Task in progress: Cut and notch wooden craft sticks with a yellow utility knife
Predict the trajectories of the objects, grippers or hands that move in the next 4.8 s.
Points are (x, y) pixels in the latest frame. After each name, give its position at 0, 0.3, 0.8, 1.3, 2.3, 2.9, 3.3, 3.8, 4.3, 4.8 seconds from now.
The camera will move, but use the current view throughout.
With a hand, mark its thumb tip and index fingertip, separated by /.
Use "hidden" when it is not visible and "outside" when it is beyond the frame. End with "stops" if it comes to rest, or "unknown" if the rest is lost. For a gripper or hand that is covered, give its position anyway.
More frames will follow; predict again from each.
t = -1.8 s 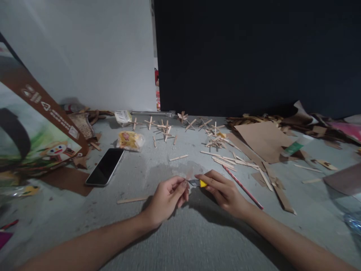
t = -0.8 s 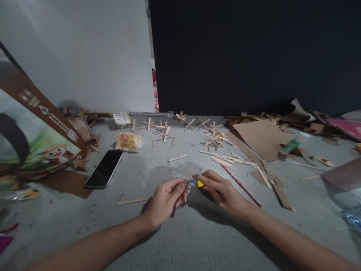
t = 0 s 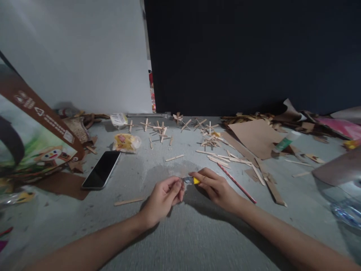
yellow utility knife: (197, 181) (196, 182) (196, 183) (195, 188) (195, 183) (199, 176) (200, 185) (204, 182) (194, 182) (196, 183)
wooden craft stick: (183, 180) (183, 182) (183, 182) (182, 185) (180, 180) (182, 183) (186, 190) (183, 185) (182, 182) (184, 182)
left hand: (186, 181)/(183, 192) (186, 183)/(183, 194) (187, 184)/(183, 196) (188, 185)/(183, 199) (190, 185)/(184, 195) (192, 187)/(187, 185) (196, 193)/(186, 195) (188, 182)/(183, 189) (189, 184)/(183, 189) (190, 184)/(185, 199)
right hand: (200, 183)/(186, 175) (199, 184)/(185, 176) (199, 185)/(185, 178) (199, 188)/(184, 180) (196, 184)/(185, 177) (200, 179)/(191, 171) (187, 187)/(195, 193) (198, 184)/(192, 179) (198, 182)/(188, 181) (196, 183)/(189, 182)

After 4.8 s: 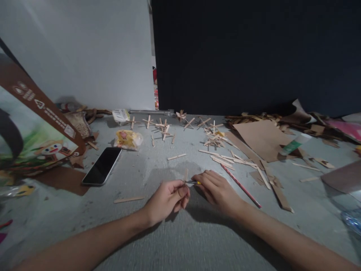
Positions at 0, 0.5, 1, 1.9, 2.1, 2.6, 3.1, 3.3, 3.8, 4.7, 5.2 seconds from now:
left hand: (192, 184)/(187, 199) (193, 186)/(186, 199) (194, 186)/(186, 198) (185, 187)/(183, 194) (180, 186)/(179, 189) (179, 182)/(180, 184) (181, 182)/(185, 174) (181, 184)/(188, 176) (183, 190)/(187, 178) stops
right hand: (198, 184)/(191, 182) (199, 183)/(192, 183) (198, 183)/(191, 183) (205, 182)/(197, 179) (202, 187)/(193, 178) (204, 192)/(190, 179) (202, 188)/(193, 177) (202, 186)/(192, 177) (205, 187)/(191, 181) (201, 187)/(191, 181) (201, 187)/(192, 182)

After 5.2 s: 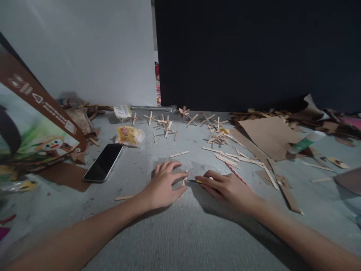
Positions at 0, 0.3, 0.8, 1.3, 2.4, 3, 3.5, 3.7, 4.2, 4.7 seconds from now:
yellow utility knife: (199, 181) (199, 181) (197, 184) (196, 183) (196, 184) (200, 184) (204, 184) (204, 184) (204, 187) (206, 185)
wooden craft stick: (184, 181) (184, 180) (184, 182) (184, 182) (181, 183) (185, 181) (189, 184) (190, 185) (190, 188) (192, 185)
left hand: (184, 187)/(189, 175) (184, 187)/(189, 175) (184, 187)/(189, 176) (185, 187)/(189, 175) (181, 187)/(181, 170) (185, 188)/(188, 177) (197, 191)/(193, 179) (199, 193)/(192, 181) (199, 195)/(189, 186) (201, 193)/(195, 197)

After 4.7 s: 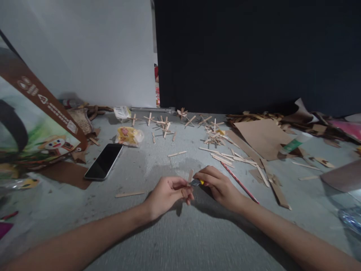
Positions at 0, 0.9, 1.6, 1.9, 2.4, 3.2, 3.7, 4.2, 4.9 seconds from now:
left hand: (197, 189)/(191, 194) (197, 189)/(192, 205) (198, 193)/(192, 210) (198, 190)/(194, 205) (198, 191)/(193, 206) (195, 188)/(193, 204) (195, 187)/(191, 202) (193, 182)/(189, 196) (190, 180)/(186, 193)
right hand: (205, 179)/(192, 179) (203, 179)/(190, 181) (203, 181)/(190, 183) (204, 179)/(192, 181) (203, 179)/(191, 181) (204, 178)/(191, 180) (202, 179)/(188, 176) (202, 180)/(189, 172) (203, 179)/(192, 174)

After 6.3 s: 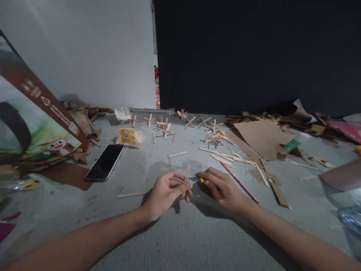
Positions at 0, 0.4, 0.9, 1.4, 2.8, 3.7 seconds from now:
left hand: (194, 183)/(185, 183) (196, 185)/(190, 186) (198, 188)/(188, 194) (193, 182)/(186, 191) (184, 180)/(184, 175) (186, 176)/(181, 175)
right hand: (205, 180)/(194, 178) (207, 181)/(197, 180) (209, 184)/(197, 182) (212, 190)/(198, 188) (200, 185)/(190, 177) (202, 184)/(192, 177)

